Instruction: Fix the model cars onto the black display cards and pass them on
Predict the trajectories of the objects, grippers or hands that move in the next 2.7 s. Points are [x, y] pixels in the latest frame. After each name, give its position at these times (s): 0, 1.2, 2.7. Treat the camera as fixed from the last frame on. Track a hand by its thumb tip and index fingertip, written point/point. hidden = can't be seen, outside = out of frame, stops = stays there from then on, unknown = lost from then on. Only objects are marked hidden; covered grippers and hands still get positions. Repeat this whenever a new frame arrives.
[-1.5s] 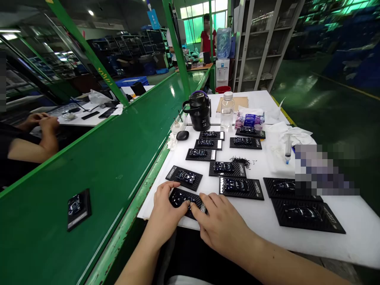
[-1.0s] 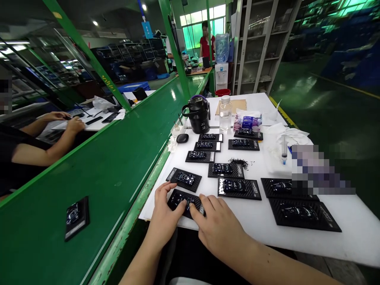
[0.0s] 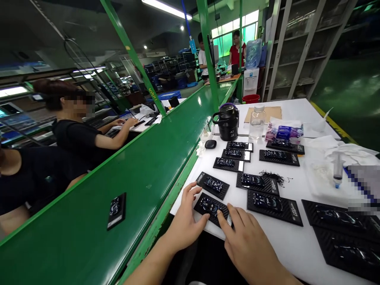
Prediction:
left hand: [206, 213]/[203, 190] [212, 206]/[208, 190] [205, 207]/[204, 197]

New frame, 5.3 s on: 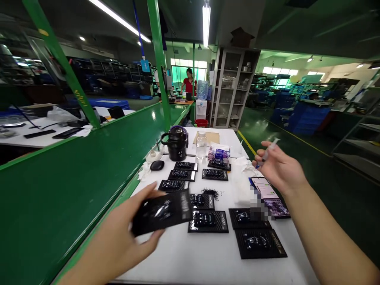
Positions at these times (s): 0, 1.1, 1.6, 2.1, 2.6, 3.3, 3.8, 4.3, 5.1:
black display card with model car: [161, 212] [203, 204] [204, 205] [205, 205] [168, 225] [152, 238] stops
clear glue syringe: [268, 153] [233, 180] [232, 179] [224, 179] [252, 175] [247, 185] stops
left hand: [154, 222]/[152, 186] [201, 211]/[204, 181] [202, 212]/[205, 182] [201, 212]/[207, 186] [162, 230]/[174, 199] [144, 242]/[147, 213] [143, 276]/[147, 258] [161, 277]/[163, 284] [162, 279]/outside
right hand: [266, 148]/[262, 146] [248, 169]/[238, 195] [247, 167]/[236, 194] [235, 170]/[227, 198] [249, 166]/[245, 173] [221, 190]/[223, 186] [204, 228]/[203, 234] outside outside

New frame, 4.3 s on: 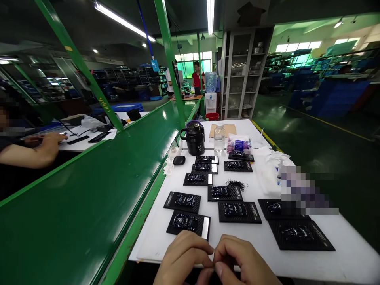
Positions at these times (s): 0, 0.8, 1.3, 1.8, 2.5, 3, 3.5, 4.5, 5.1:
tiny black model part: [213, 262] [211, 261] [213, 258] [188, 232] hidden hidden hidden hidden hidden
left hand: [206, 258]/[210, 264] [207, 260]/[207, 268] [208, 258]/[211, 265] [184, 235]/[188, 236] [184, 230]/[189, 229] [183, 225]/[178, 212] [183, 223]/[177, 209] stops
right hand: [218, 270]/[220, 271] [219, 268]/[218, 273] [218, 264]/[219, 271] [211, 245]/[205, 233] [203, 249]/[191, 231] stops

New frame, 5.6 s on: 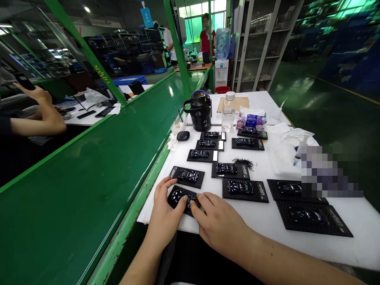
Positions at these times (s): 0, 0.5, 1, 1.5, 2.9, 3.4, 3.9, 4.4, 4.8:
left hand: [183, 195]/[177, 181] [186, 196]/[178, 180] [179, 196]/[176, 183] [184, 198]/[178, 184] [186, 197]/[178, 180] [185, 196]/[179, 180] [186, 197]/[179, 180] [186, 197]/[179, 179] [177, 195]/[171, 176]

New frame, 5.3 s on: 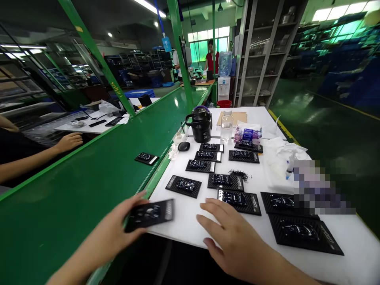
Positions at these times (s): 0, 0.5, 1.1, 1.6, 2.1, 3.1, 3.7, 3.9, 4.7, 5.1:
black display card with model car: [150, 215] [22, 255] stops
black display card with model car: [200, 165] [200, 165] [200, 165] [192, 163] [189, 213] [191, 215] stops
tiny black model part: hidden hidden hidden hidden [201, 226] [202, 235] [201, 246] [204, 241] hidden hidden
left hand: [142, 221]/[141, 191] [129, 183]/[126, 170] [174, 186]/[177, 169] [180, 169]/[183, 153] [171, 226]/[184, 202] [193, 234]/[196, 241] [197, 253]/[199, 250] [196, 246]/[198, 248] [187, 217]/[192, 216] [187, 214]/[189, 217]
right hand: [213, 237]/[199, 220] [263, 183]/[258, 185] [253, 175]/[255, 177] [259, 178]/[259, 181] [199, 224]/[200, 230] [206, 240]/[203, 245] unknown

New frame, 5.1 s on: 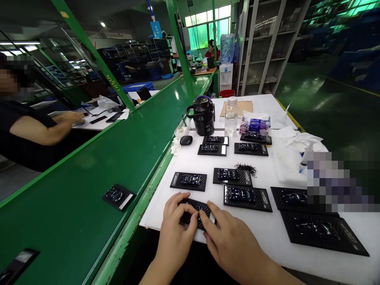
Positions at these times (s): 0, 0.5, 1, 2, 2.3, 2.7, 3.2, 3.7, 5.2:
black display card with model car: [198, 213] [197, 213] [195, 212] [194, 212] [194, 213] [195, 213] [194, 212] [193, 212] [47, 224]
left hand: [192, 212]/[194, 214] [193, 209]/[188, 198] [193, 208]/[185, 195] [193, 208]/[186, 190] [192, 209]/[184, 190] stops
right hand: [212, 232]/[200, 215] [216, 237]/[200, 214] [210, 232]/[200, 212] [217, 232]/[199, 214] [217, 233]/[200, 214] [214, 233]/[199, 213] [212, 234]/[201, 213] [213, 232]/[199, 214] [308, 164]/[308, 146]

